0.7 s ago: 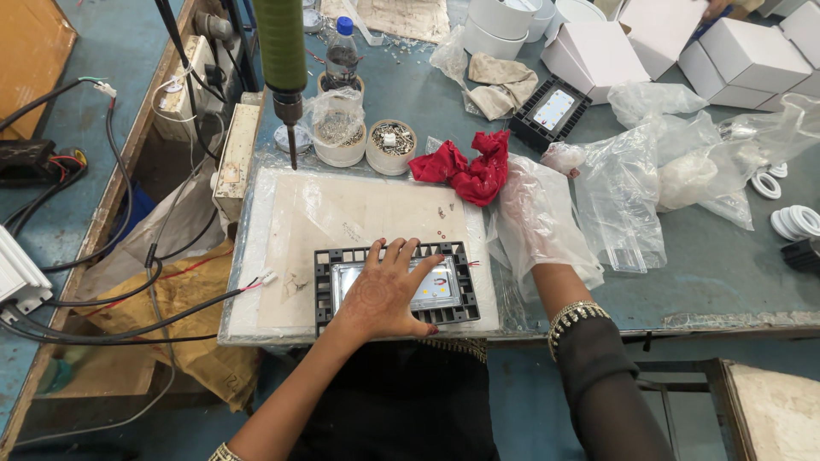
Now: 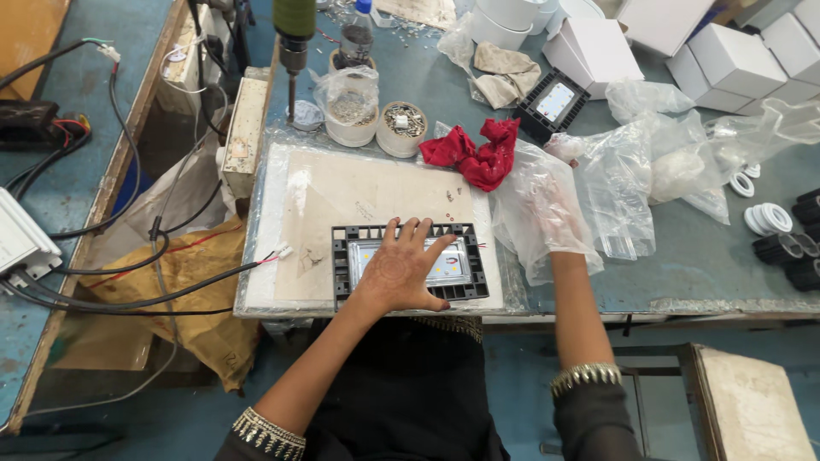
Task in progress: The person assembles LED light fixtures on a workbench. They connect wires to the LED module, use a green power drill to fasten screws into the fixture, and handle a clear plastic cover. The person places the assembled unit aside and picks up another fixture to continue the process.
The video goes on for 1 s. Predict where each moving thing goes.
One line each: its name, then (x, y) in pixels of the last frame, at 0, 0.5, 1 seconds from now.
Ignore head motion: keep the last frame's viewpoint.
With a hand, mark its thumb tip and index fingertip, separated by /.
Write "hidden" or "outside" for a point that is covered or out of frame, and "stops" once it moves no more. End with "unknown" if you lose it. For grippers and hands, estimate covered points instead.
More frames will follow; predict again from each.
right hand: (529, 172)/(533, 186) (600, 225)/(615, 260) (390, 196)/(407, 193)

